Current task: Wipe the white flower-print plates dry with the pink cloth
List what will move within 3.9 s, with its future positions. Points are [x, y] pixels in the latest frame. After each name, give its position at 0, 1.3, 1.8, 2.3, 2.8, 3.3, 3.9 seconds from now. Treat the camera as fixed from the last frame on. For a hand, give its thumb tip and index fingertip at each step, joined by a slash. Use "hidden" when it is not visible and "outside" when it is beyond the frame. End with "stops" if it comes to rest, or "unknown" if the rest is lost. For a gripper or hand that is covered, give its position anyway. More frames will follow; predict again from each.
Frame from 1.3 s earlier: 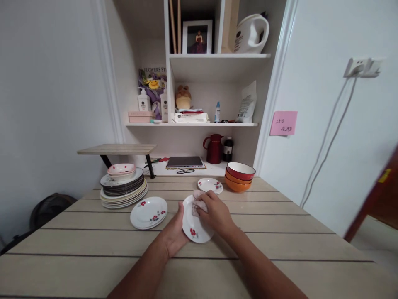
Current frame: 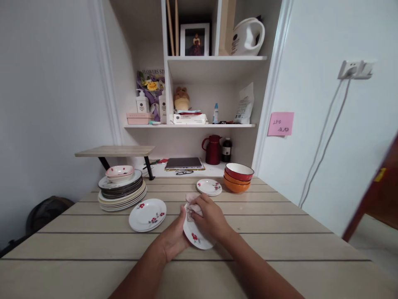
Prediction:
white flower-print plate: [198, 226] [193, 218] [189, 211] [193, 218] [185, 208] [196, 219] [193, 216]
pink cloth: [193, 208] [191, 212] [195, 216] [192, 210] [190, 209] [200, 199] [187, 219]
left hand: [187, 207]/[204, 207] [181, 203]/[199, 204] [178, 201]/[192, 198] [186, 206]/[196, 203] [176, 200]/[186, 195] [186, 206]/[199, 204] [178, 203]/[196, 203]
right hand: [194, 214]/[191, 207] [192, 222]/[183, 212] [197, 222]/[191, 211] [194, 217]/[186, 206] [195, 220]/[187, 211] [202, 207]/[198, 198] [188, 226]/[177, 216]

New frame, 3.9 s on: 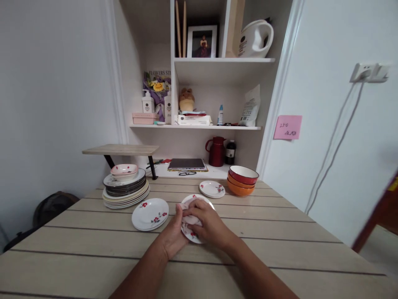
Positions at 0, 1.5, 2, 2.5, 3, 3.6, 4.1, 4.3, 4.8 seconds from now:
white flower-print plate: [196, 218] [190, 210] [190, 211] [198, 225] [186, 209] [203, 225] [198, 226] [192, 212] [192, 213]
pink cloth: [190, 220] [187, 223] [201, 206] [196, 213] [192, 220] [205, 203] [193, 213] [191, 229] [202, 203]
left hand: [182, 203]/[199, 204] [177, 200]/[194, 200] [179, 200]/[192, 196] [187, 204]/[204, 205] [175, 199]/[190, 196] [191, 207]/[205, 206] [185, 203]/[204, 203] [178, 200]/[196, 201] [178, 201]/[195, 199]
right hand: [191, 227]/[180, 217] [189, 231]/[181, 220] [201, 212]/[197, 203] [195, 220]/[190, 211] [194, 231]/[187, 220] [204, 211]/[201, 202] [194, 225]/[187, 218] [192, 236]/[184, 230] [203, 210]/[200, 202]

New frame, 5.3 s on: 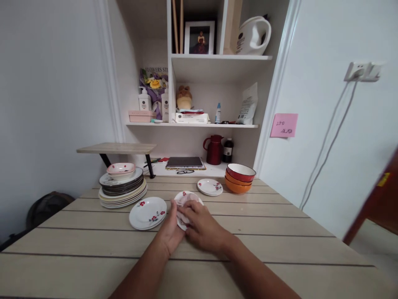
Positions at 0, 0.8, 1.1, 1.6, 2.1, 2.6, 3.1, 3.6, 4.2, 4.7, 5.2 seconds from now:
white flower-print plate: [187, 209] [176, 203] [190, 218] [191, 218] [186, 215] [194, 211] [196, 214] [196, 209] [193, 210] [194, 206] [199, 205]
pink cloth: [188, 205] [202, 189] [188, 204] [191, 203] [188, 201] [198, 202] [200, 204] [195, 207] [183, 201] [194, 210] [188, 207]
left hand: [178, 199]/[191, 196] [164, 196]/[173, 191] [189, 207]/[191, 201] [188, 210]/[187, 203] [186, 207]/[182, 198] [188, 208]/[178, 192] [200, 221]/[205, 204] [192, 217]/[197, 207] [191, 215]/[196, 202] [199, 222]/[207, 206] [196, 222]/[202, 206]
right hand: [189, 232]/[176, 208] [208, 197]/[202, 189] [190, 219]/[184, 202] [205, 195]/[193, 199] [192, 210]/[188, 202] [201, 205]/[194, 198] [198, 206]/[195, 198] [204, 195]/[198, 197] [203, 195]/[194, 196] [207, 194]/[199, 195] [211, 193]/[201, 192]

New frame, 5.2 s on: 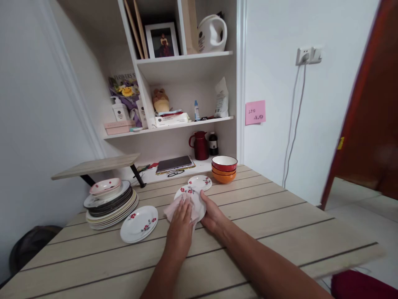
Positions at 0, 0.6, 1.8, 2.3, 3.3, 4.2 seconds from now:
white flower-print plate: [190, 205] [187, 208] [185, 210] [193, 201] [184, 215] [191, 203]
pink cloth: [180, 209] [177, 205] [181, 208] [188, 211] [173, 206] [176, 210]
left hand: [190, 222]/[193, 205] [187, 217]/[188, 200] [192, 220]/[193, 202] [196, 227]/[203, 209] [184, 215]/[185, 199] [190, 219]/[192, 205]
right hand: [200, 191]/[190, 193] [195, 193]/[185, 194] [193, 194]/[184, 196] [203, 186]/[189, 192] [192, 195]/[179, 199] [201, 189]/[188, 191]

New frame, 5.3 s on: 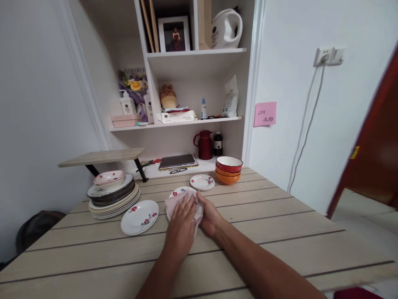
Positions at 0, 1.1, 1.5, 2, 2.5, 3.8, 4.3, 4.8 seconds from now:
white flower-print plate: [184, 207] [191, 202] [185, 206] [190, 203] [197, 194] [187, 207] stops
pink cloth: [183, 207] [177, 208] [184, 208] [183, 208] [184, 203] [172, 203] [178, 204] [187, 208]
left hand: [193, 219]/[198, 203] [190, 219]/[194, 205] [193, 220]/[198, 204] [195, 222]/[200, 206] [193, 219]/[202, 203] [186, 211]/[189, 199] [189, 214]/[194, 200] [194, 222]/[203, 205]
right hand: [196, 193]/[185, 196] [202, 189]/[191, 190] [197, 193]/[185, 196] [200, 191]/[188, 195] [208, 183]/[195, 184] [197, 191]/[185, 193] [195, 193]/[183, 196] [198, 192]/[186, 198]

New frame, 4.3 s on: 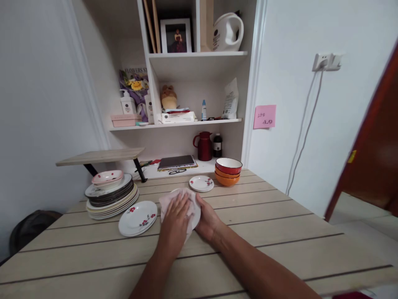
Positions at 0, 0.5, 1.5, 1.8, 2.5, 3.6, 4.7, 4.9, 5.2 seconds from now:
pink cloth: [177, 205] [186, 209] [179, 208] [177, 208] [179, 204] [178, 203] [179, 199] [193, 204] [179, 199]
left hand: [188, 215]/[193, 201] [194, 223]/[203, 206] [174, 204]/[174, 200] [173, 206]/[171, 201] [185, 212]/[186, 201] [182, 213]/[185, 207] [182, 208]/[186, 201] [192, 215]/[199, 209] [184, 208]/[188, 200]

